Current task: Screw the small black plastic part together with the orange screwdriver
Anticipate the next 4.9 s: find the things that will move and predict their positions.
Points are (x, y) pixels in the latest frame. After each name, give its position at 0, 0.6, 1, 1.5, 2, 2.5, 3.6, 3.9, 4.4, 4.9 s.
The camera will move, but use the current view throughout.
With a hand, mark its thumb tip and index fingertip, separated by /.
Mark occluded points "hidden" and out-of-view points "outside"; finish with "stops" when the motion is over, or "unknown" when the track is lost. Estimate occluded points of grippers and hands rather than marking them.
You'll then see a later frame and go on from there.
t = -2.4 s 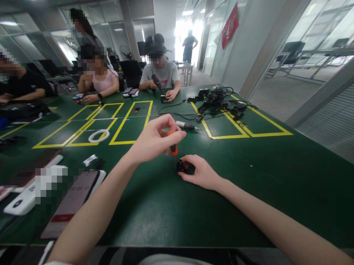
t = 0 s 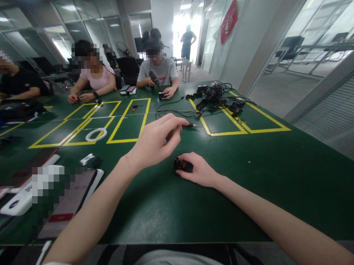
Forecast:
left hand: (178, 131)/(187, 128) (178, 136)/(191, 124) (182, 137)/(187, 133) (177, 138)/(192, 129) (176, 139)/(190, 132) (176, 140)/(187, 134) (178, 138)/(192, 128) (178, 133)/(191, 127) (184, 135)/(193, 130) (185, 133)/(194, 127)

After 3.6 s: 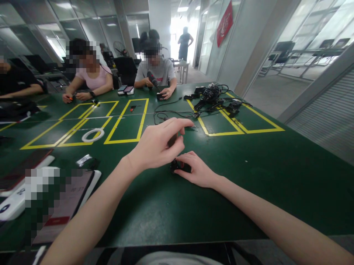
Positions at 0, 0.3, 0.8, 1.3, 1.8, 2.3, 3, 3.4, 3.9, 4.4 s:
left hand: (178, 138)/(192, 128) (178, 133)/(190, 127) (184, 135)/(193, 131) (184, 133)/(193, 127) (178, 133)/(180, 141) (177, 135)/(188, 134) (177, 133)/(188, 128) (178, 138)/(192, 131) (181, 126)/(181, 142) (179, 128)/(185, 134)

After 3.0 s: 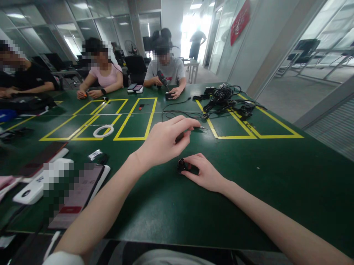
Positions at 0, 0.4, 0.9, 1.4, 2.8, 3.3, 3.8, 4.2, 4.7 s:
left hand: (187, 134)/(199, 130) (188, 139)/(203, 132) (192, 127)/(190, 144) (190, 129)/(195, 135) (190, 137)/(196, 138) (189, 132)/(197, 131) (189, 125)/(189, 129) (188, 125)/(189, 134) (190, 129)/(192, 135)

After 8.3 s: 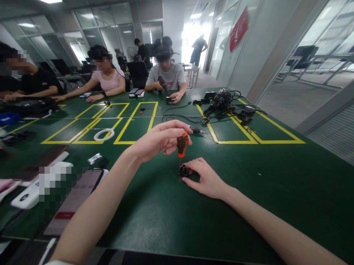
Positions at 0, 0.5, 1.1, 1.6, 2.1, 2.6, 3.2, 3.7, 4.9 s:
left hand: (188, 132)/(191, 134) (189, 129)/(192, 136) (187, 130)/(187, 136) (188, 132)/(188, 140) (188, 135)/(188, 138) (187, 133)/(188, 134) (185, 126)/(187, 136) (189, 134)/(190, 139) (188, 136)/(191, 134)

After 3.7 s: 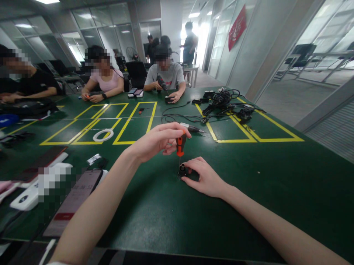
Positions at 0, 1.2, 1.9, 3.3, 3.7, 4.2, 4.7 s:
left hand: (187, 133)/(188, 138) (187, 135)/(190, 134) (188, 135)/(189, 136) (189, 126)/(191, 140) (188, 127)/(178, 131) (194, 139)/(180, 140) (191, 130)/(186, 144)

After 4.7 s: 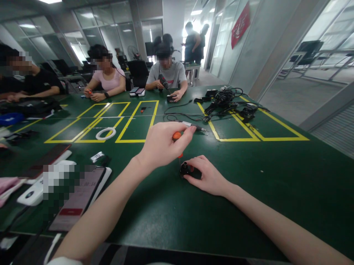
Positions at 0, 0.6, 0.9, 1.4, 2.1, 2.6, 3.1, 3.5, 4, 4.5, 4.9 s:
orange and black screwdriver: (178, 143) (180, 142) (180, 145) (182, 147) (182, 143) (186, 143) (185, 143) (183, 144) (183, 144) (183, 140) (180, 141)
left hand: (194, 128)/(189, 142) (185, 137)/(201, 123) (185, 142)/(203, 127) (186, 143)/(204, 130) (190, 141)/(204, 133) (197, 140)/(199, 140) (192, 126)/(190, 137) (195, 133)/(186, 133) (186, 133)/(187, 141) (190, 138)/(194, 135) (188, 136)/(197, 133)

